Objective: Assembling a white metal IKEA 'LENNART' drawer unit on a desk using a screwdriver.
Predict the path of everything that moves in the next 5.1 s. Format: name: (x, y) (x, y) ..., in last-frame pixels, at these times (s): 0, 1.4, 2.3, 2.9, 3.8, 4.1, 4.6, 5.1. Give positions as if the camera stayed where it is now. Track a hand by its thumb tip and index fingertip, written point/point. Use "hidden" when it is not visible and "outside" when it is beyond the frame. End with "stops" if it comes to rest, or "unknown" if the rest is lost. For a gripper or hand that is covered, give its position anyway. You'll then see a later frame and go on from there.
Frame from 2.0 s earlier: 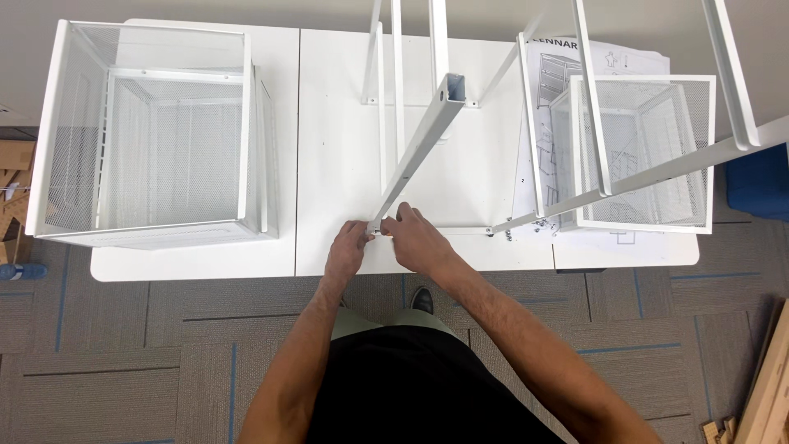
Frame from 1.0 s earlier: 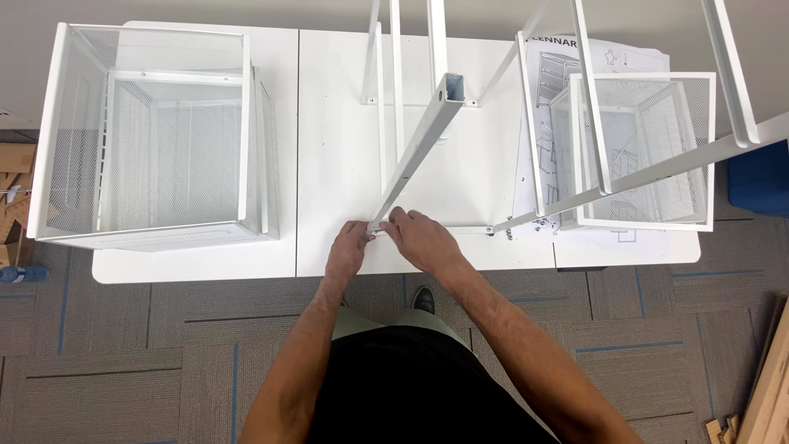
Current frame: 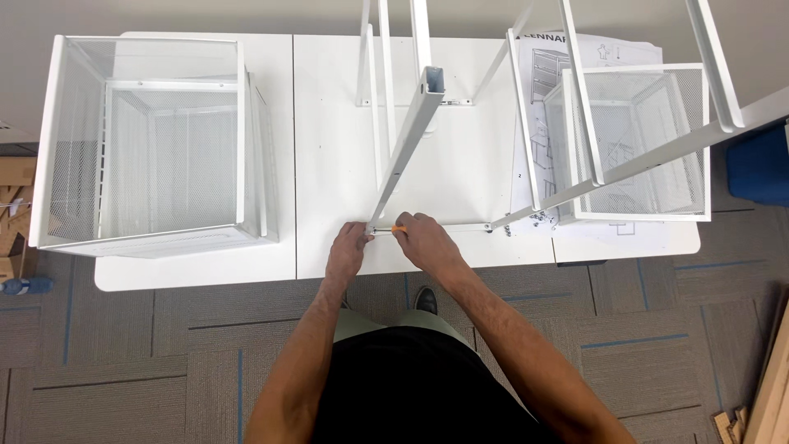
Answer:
orange-handled screwdriver: (396, 229) (384, 223) (435, 213) (550, 254) (584, 240) (562, 258) (528, 243) (520, 235)
small dark screw: hidden hidden hidden hidden (550, 219) (526, 234) (500, 228) (495, 227)
left hand: (372, 234)/(369, 229) (371, 233)/(368, 228) (372, 233)/(367, 226) (420, 270)/(408, 268) (522, 234)/(519, 223) (475, 253)/(468, 254) (425, 232)/(421, 223) (425, 231)/(427, 227)
right hand: (400, 233)/(400, 228) (391, 226)/(389, 225) (438, 219)/(439, 208) (554, 258)/(556, 253) (589, 246)/(588, 242) (570, 264)/(570, 260) (531, 249)/(539, 243) (520, 239)/(530, 231)

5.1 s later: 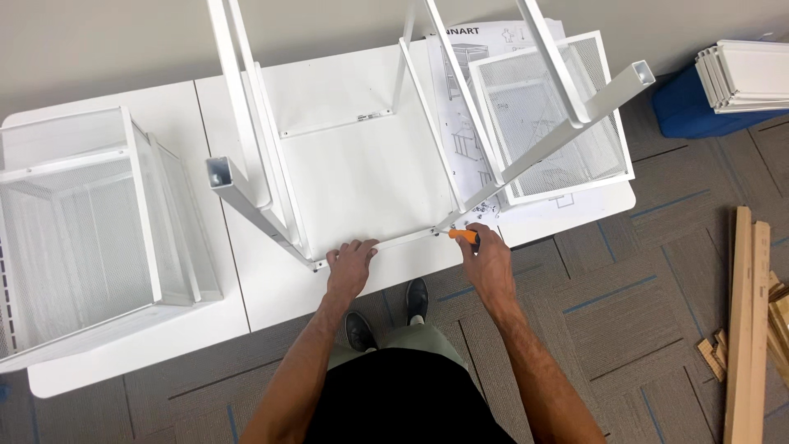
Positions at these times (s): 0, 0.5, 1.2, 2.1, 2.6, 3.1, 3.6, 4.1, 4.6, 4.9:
orange-handled screwdriver: (460, 234) (447, 232) (443, 231) (448, 230) (457, 232) (447, 231) (455, 230) (455, 233) (448, 233) (456, 234)
right hand: (461, 238)/(469, 228) (447, 229)/(458, 231) (441, 239)/(450, 226) (453, 232)/(457, 229) (468, 243)/(463, 232) (452, 238)/(452, 231) (464, 242)/(456, 227) (469, 245)/(460, 230) (448, 239)/(449, 233) (456, 241)/(467, 234)

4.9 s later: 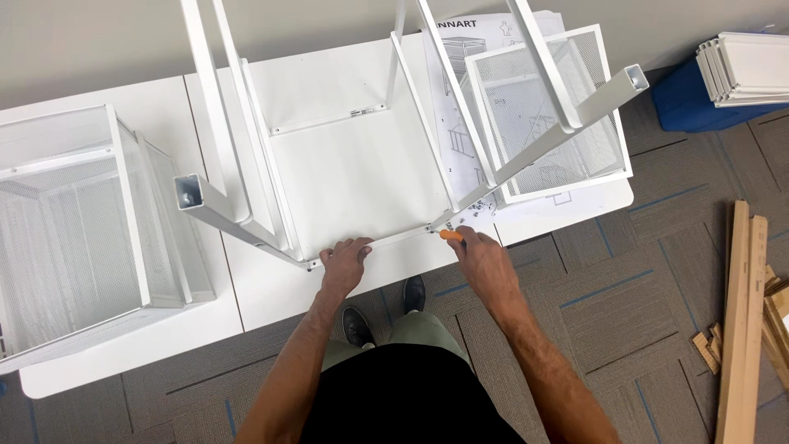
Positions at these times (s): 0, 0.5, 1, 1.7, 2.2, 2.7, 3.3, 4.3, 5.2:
right hand: (450, 241)/(462, 235) (455, 246)/(441, 242) (447, 239)/(448, 223) (452, 242)/(444, 233) (457, 245)/(436, 238) (446, 237)/(453, 226) (452, 242)/(445, 228) (459, 242)/(442, 244) (446, 241)/(447, 229)

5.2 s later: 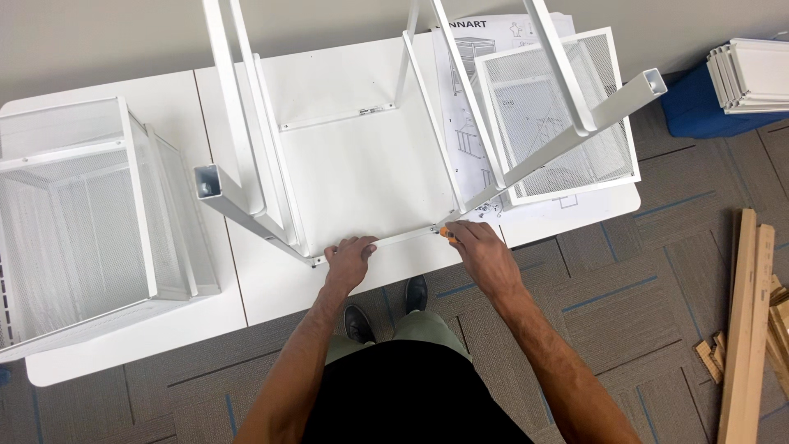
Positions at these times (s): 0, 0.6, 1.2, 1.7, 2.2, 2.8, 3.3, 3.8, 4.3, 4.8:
right hand: (450, 241)/(452, 229) (447, 240)/(458, 224) (451, 245)/(445, 234) (443, 234)/(450, 221) (474, 241)/(460, 237) (450, 235)/(457, 229) (475, 244)/(454, 235) (455, 240)/(458, 234) (477, 247)/(459, 249) (445, 245)/(456, 231)

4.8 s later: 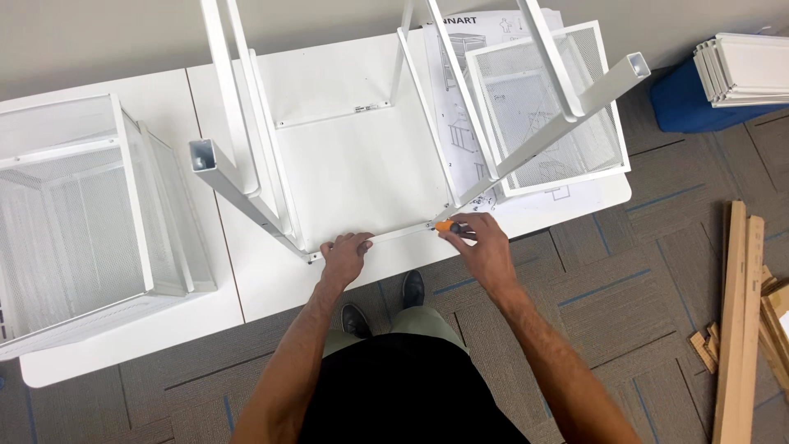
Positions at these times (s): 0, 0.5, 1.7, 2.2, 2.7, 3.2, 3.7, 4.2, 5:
right hand: (440, 236)/(451, 221) (464, 236)/(448, 229) (442, 231)/(446, 216) (449, 239)/(440, 231) (449, 232)/(453, 219) (456, 237)/(445, 223) (448, 237)/(450, 223) (453, 233)/(455, 224) (453, 232)/(462, 219)

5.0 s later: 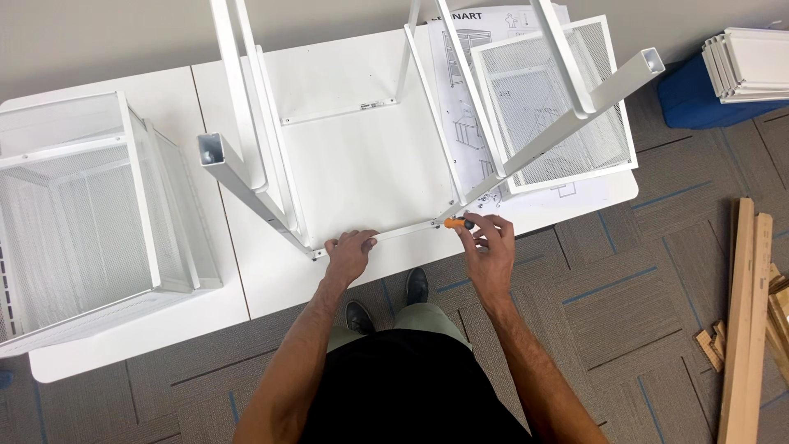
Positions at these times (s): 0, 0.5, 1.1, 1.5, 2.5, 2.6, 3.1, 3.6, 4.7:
orange-handled screwdriver: (455, 223) (456, 226) (450, 226) (451, 224) (457, 223) (457, 223) (465, 223) (473, 222) (530, 208)
left hand: (374, 237)/(376, 234) (375, 237)/(376, 235) (374, 237)/(375, 234) (374, 238)/(375, 235) (374, 238)/(376, 235) (374, 237)/(377, 234) (375, 238)/(376, 234) (375, 239)/(377, 236) (477, 230)/(466, 222)
right hand: (459, 229)/(467, 216) (459, 231)/(468, 219) (456, 230)/(457, 221) (457, 232)/(458, 217) (458, 229)/(470, 214) (458, 232)/(466, 216) (474, 230)/(484, 217) (489, 227)/(501, 215) (549, 204)/(552, 202)

